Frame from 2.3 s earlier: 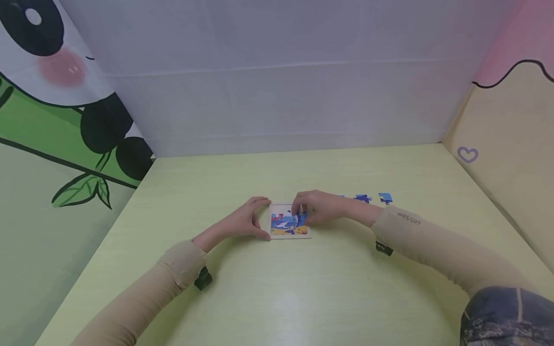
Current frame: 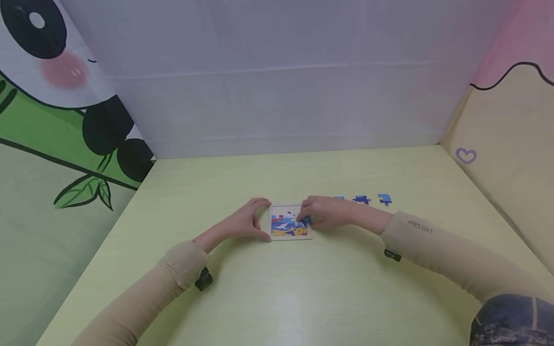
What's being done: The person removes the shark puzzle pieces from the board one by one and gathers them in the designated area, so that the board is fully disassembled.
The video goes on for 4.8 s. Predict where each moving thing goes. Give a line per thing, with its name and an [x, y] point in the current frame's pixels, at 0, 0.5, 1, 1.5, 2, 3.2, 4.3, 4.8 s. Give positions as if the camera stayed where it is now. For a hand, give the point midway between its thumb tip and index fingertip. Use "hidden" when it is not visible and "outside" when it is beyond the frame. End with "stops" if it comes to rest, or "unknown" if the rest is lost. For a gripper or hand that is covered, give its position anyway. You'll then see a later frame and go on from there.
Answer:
blue puzzle piece with dark shark tail: [306, 220] [316, 218] [342, 216] [375, 218] [392, 219] stops
right hand: [296, 223] [306, 218] [333, 216] [366, 218] [382, 220] [382, 222] [376, 210] [343, 194]

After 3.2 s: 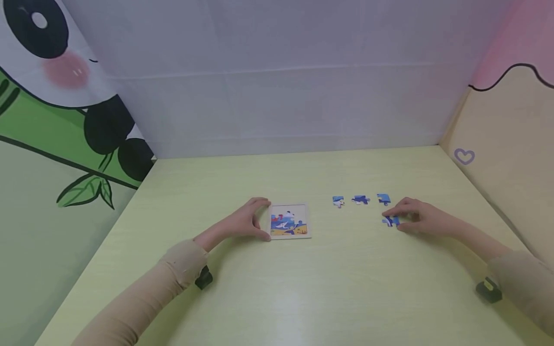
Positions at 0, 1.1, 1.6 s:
right hand: [381, 221] [375, 209] [342, 193]

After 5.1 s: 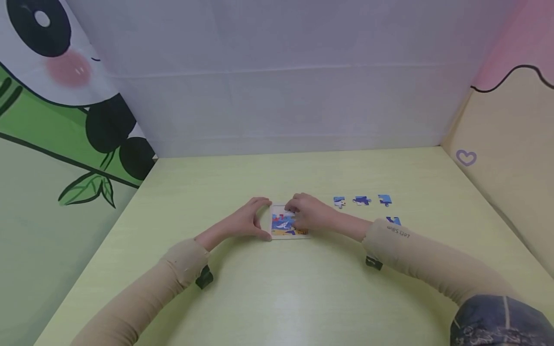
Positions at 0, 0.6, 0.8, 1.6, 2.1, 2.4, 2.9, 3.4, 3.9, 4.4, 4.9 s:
white and light blue puzzle piece: [289, 221] [290, 221] [291, 221] [314, 218] [335, 220] [347, 222] [361, 222] [369, 223] stops
right hand: [281, 217] [282, 217] [284, 216] [306, 214] [328, 216] [338, 217] [352, 219] [361, 221] stops

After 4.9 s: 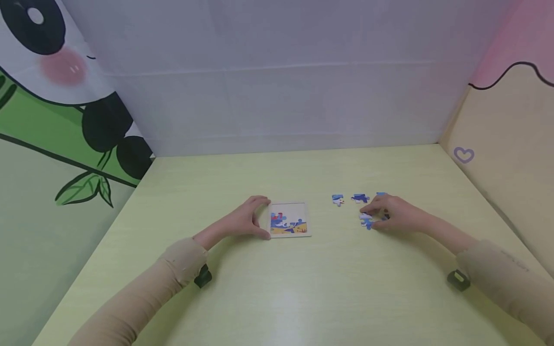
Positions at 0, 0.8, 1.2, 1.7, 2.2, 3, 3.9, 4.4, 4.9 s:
blue puzzle piece with red patches: [277, 217] [277, 217] [277, 217] [277, 217] [277, 217] [278, 218] [278, 217] [284, 217] [295, 215]
right hand: [358, 219] [351, 210] [328, 202] [295, 199] [275, 209] [273, 217] [272, 217] [277, 215] [288, 215]

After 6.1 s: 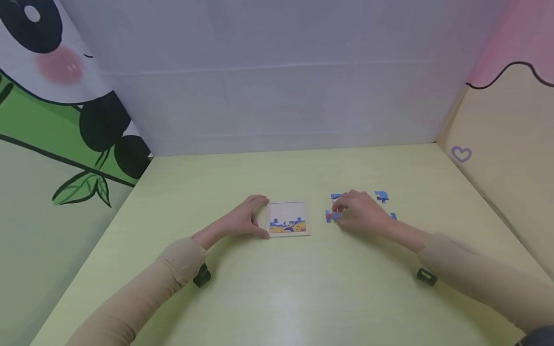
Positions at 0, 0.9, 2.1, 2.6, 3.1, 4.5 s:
right hand: [328, 216] [336, 220] [335, 220] [335, 218] [318, 207] [289, 227]

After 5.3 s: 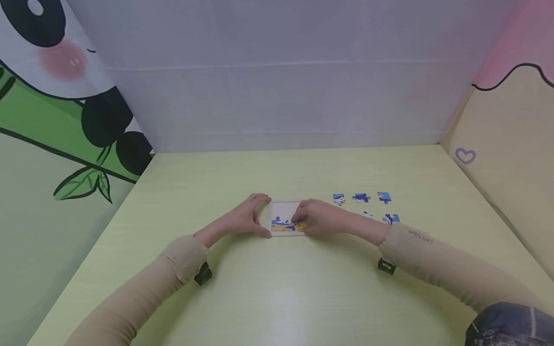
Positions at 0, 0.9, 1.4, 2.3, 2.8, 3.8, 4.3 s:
yellow and blue corner puzzle piece: [301, 225] [313, 223] [332, 227] [395, 247] [404, 244] stops
right hand: [291, 226] [301, 223] [318, 228] [380, 247] [389, 244] stops

